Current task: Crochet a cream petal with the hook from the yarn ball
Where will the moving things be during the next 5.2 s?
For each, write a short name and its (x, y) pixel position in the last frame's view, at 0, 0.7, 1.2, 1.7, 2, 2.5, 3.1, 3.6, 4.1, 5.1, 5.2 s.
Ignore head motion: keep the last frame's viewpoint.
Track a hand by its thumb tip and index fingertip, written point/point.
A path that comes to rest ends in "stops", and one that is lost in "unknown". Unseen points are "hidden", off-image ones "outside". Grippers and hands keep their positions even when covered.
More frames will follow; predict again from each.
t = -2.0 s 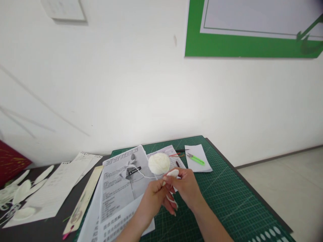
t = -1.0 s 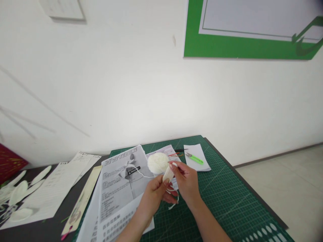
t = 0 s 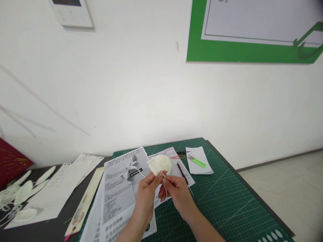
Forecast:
cream crocheted petal with yarn tail and thin wire: (154, 167) (152, 168) (152, 178) (154, 181) (152, 178) (153, 179) (154, 179) (152, 183) (152, 174) (168, 193) (162, 184)
left hand: (165, 172)/(167, 173) (162, 170)/(163, 174) (156, 167)/(159, 167) (159, 171)/(162, 170) (156, 169)/(158, 168) (153, 168)/(157, 167) (156, 168)/(161, 171) (154, 167)/(154, 172) (164, 173)/(164, 177) (173, 186)/(178, 187) (171, 185)/(177, 185)
right hand: (161, 176)/(159, 191) (159, 178)/(155, 192) (162, 180)/(156, 175) (160, 182)/(156, 183) (164, 181)/(161, 186) (167, 181)/(162, 177) (163, 181)/(160, 176) (150, 193)/(154, 204) (157, 187)/(159, 193) (169, 169)/(166, 174) (171, 166)/(168, 170)

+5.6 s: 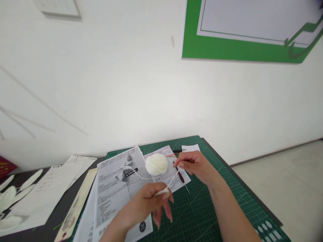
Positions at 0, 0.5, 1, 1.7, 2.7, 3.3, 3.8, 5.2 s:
cream crocheted petal with yarn tail and thin wire: (163, 192) (158, 187) (155, 184) (159, 187) (159, 186) (151, 189) (154, 195) (160, 194)
left hand: (172, 192)/(174, 202) (169, 185)/(167, 191) (165, 180)/(165, 183) (169, 182)/(166, 186) (168, 184)/(165, 189) (159, 174)/(159, 175) (164, 181)/(161, 187) (170, 190)/(166, 201)
right hand: (175, 162)/(172, 166) (166, 190)/(162, 179) (170, 183)/(170, 187) (170, 171)/(167, 171) (166, 181)/(164, 183) (162, 177)/(163, 185) (172, 173)/(173, 177) (158, 174)/(160, 178)

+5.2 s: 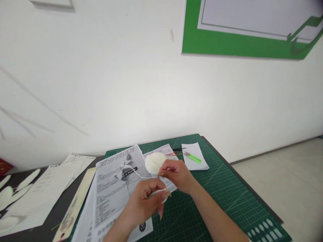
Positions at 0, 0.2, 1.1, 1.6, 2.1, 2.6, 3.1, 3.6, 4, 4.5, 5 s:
cream crocheted petal with yarn tail and thin wire: (159, 194) (156, 185) (147, 181) (148, 180) (148, 182) (148, 180) (153, 185) (150, 179) (150, 180) (145, 180) (156, 186)
left hand: (170, 190)/(165, 200) (160, 180)/(157, 192) (157, 176)/(156, 183) (156, 176)/(157, 183) (158, 178)/(159, 185) (157, 176)/(158, 181) (160, 183)/(161, 191) (161, 174)/(160, 182) (155, 172)/(156, 175) (156, 174)/(156, 179) (166, 182)/(164, 185)
right hand: (158, 173)/(159, 178) (151, 181)/(156, 186) (174, 167)/(178, 175) (176, 168)/(179, 176) (175, 168)/(178, 176) (173, 169)/(173, 176) (175, 162)/(175, 169) (177, 171)/(174, 174) (157, 195)/(155, 201) (155, 186)/(154, 180) (163, 174)/(163, 180)

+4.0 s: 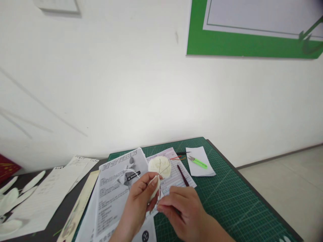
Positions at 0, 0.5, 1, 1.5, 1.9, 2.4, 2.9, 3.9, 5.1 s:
cream crocheted petal with yarn tail and thin wire: (154, 188) (149, 187) (160, 194) (163, 200) (165, 201) (157, 190) (155, 188) (152, 189) (152, 190)
left hand: (159, 178)/(160, 181) (161, 180)/(160, 186) (171, 190)/(168, 193) (170, 189)/(169, 193) (171, 191)/(168, 190) (161, 180)/(160, 182) (161, 181)/(162, 185) (162, 186)/(160, 195) (159, 185)/(156, 193)
right hand: (162, 205)/(159, 211) (159, 194)/(158, 187) (168, 182)/(167, 188) (170, 180)/(169, 187) (170, 181)/(169, 186) (163, 185)/(164, 191) (162, 192)/(161, 205) (178, 181)/(179, 186) (158, 192)/(160, 202)

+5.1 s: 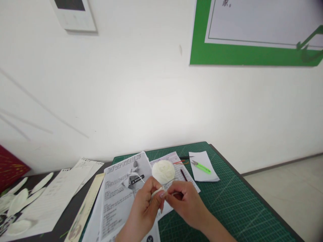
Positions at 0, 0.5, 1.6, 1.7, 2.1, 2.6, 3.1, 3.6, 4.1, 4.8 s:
cream crocheted petal with yarn tail and thin wire: (158, 192) (161, 196) (168, 195) (167, 194) (168, 197) (169, 201) (166, 199) (166, 197) (162, 191) (162, 204)
left hand: (165, 187)/(161, 196) (170, 191)/(170, 202) (180, 193)/(179, 202) (179, 193)/(178, 206) (177, 195)/(173, 214) (174, 201)/(171, 220) (174, 199)/(169, 215) (174, 198)/(168, 212) (170, 188)/(168, 204) (171, 189)/(171, 187)
right hand: (163, 195)/(166, 205) (173, 189)/(169, 182) (173, 186)/(171, 189) (176, 186)/(172, 188) (180, 192)/(177, 194) (178, 198)/(177, 199) (177, 195)/(176, 197) (177, 196)/(175, 200) (173, 188)/(172, 192) (165, 194)/(164, 200)

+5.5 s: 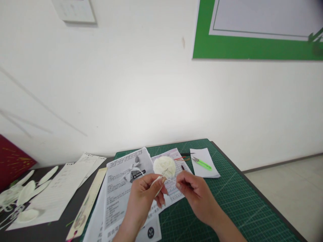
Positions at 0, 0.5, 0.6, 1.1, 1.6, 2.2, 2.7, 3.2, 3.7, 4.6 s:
cream crocheted petal with yarn tail and thin wire: (157, 183) (160, 184) (161, 185) (168, 203) (162, 195) (160, 191) (160, 191) (170, 205) (164, 197) (169, 201)
left hand: (167, 177)/(167, 187) (168, 183)/(170, 185) (168, 188)/(169, 188) (178, 206)/(177, 216) (171, 191)/(167, 200) (169, 186)/(168, 191) (168, 189)/(168, 194) (178, 207)/(175, 220) (177, 197)/(170, 206) (175, 199)/(176, 212)
right hand: (175, 186)/(178, 195) (176, 195)/(172, 202) (177, 194)/(173, 203) (166, 184)/(168, 186) (166, 190)/(172, 197) (172, 193)/(176, 201) (179, 199)/(176, 207) (169, 193)/(170, 202) (165, 192)/(171, 195) (186, 212)/(186, 222)

